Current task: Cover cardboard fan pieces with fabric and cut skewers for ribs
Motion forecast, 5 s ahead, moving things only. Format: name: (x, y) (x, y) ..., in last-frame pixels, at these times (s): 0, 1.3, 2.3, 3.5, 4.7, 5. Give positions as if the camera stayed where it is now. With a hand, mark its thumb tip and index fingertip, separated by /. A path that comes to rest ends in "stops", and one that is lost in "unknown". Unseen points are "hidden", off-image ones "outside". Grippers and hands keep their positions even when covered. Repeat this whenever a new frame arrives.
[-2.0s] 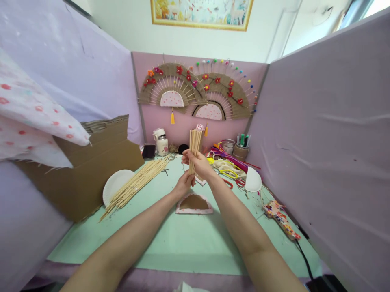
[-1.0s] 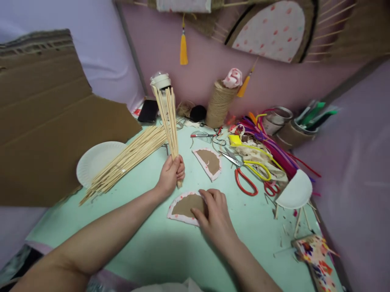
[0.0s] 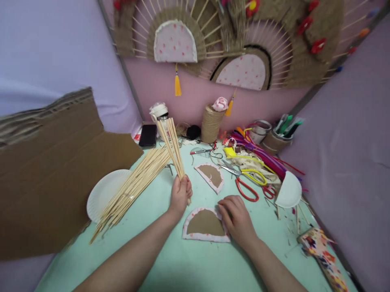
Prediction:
small bundle of bamboo skewers: (175, 157) hidden (188, 147) (210, 211) (208, 214) (209, 218)
fabric-edged cardboard semicircle: (206, 225) (207, 224) (207, 171) (210, 172) stops
right hand: (222, 206)/(218, 207) (222, 203)/(220, 203) (204, 177)/(212, 167) (212, 224)/(216, 197) (209, 234)/(215, 202) (213, 239)/(220, 207)

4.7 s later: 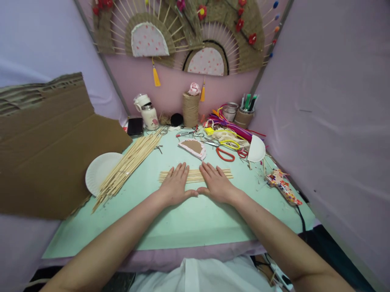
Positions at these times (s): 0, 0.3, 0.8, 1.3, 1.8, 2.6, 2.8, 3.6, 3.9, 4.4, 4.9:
clear plastic protractor: hidden hidden hidden hidden hidden hidden hidden hidden (172, 129) (152, 172) (159, 173)
left hand: (199, 193)/(190, 167) (199, 196)/(189, 169) (195, 188)/(190, 168) (191, 179)/(192, 171) (182, 132)/(183, 130) (184, 136)/(185, 131) (186, 131)/(186, 128) (183, 121)/(184, 120) (170, 132)/(170, 131) (150, 174)/(150, 172) (158, 174)/(157, 172)
right hand: (197, 188)/(200, 167) (200, 190)/(204, 168) (202, 187)/(205, 168) (205, 180)/(201, 168) (197, 191)/(200, 169) unknown

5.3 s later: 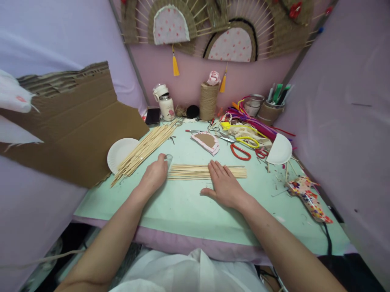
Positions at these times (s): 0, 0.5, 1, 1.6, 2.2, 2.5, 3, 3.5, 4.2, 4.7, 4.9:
clear plastic protractor: (168, 161) (161, 163) (161, 167) (161, 167) (161, 167) (161, 167) (161, 167) (162, 167) (162, 166) (168, 163) (170, 161)
left hand: (165, 161)/(165, 160) (157, 163)/(155, 160) (186, 178)/(189, 165) (187, 174)/(191, 168) (198, 194)/(196, 166) (198, 195)/(196, 166) (198, 194)/(195, 166) (160, 165)/(152, 159) (163, 169)/(155, 167) (166, 166)/(165, 164) (167, 164)/(166, 163)
right hand: (200, 189)/(209, 164) (202, 186)/(208, 163) (219, 178)/(214, 166) (224, 176)/(218, 170) (206, 191)/(210, 166) (206, 191)/(210, 166) (201, 188)/(205, 165) stops

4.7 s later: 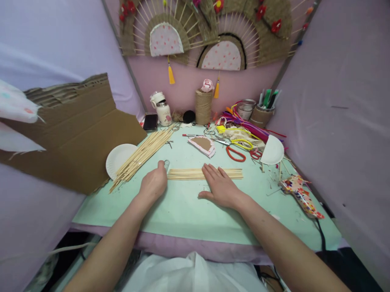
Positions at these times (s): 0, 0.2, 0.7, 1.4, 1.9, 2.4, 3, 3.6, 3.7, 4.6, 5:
clear plastic protractor: (166, 166) (168, 165) (161, 165) (158, 173) (158, 173) (158, 173) (158, 173) (158, 173) (158, 173) (160, 168) (163, 166)
left hand: (164, 170)/(163, 168) (166, 168)/(165, 167) (160, 167)/(159, 164) (203, 197)/(189, 171) unknown

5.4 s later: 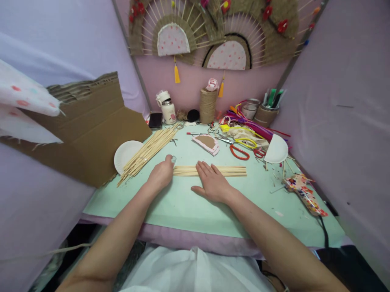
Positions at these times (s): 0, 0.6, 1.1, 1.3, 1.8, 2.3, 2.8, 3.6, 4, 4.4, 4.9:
clear plastic protractor: (173, 161) (174, 161) (173, 160) (169, 161) (174, 161) (173, 162) (174, 161) (170, 163) (160, 167) (157, 165) (157, 165)
left hand: (173, 163)/(172, 161) (173, 162)/(173, 159) (171, 163)/(170, 160) (168, 163)/(167, 161) (173, 165)/(173, 162) (171, 164)/(170, 162) (173, 166)/(174, 163) (168, 163)/(168, 161) (156, 164)/(152, 165) (197, 183)/(190, 161) (201, 187)/(192, 164)

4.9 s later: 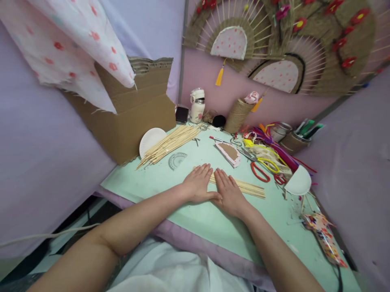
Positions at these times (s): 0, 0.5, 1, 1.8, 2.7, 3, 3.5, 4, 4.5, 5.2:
clear plastic protractor: (177, 161) (177, 161) (177, 161) (177, 161) (177, 161) (177, 161) (177, 161) (177, 161) (180, 157) (232, 181)
left hand: (220, 195)/(212, 169) (220, 195)/(212, 168) (234, 200)/(226, 170) unknown
right hand: (210, 194)/(214, 172) (223, 195)/(232, 174) (225, 194)/(233, 175) stops

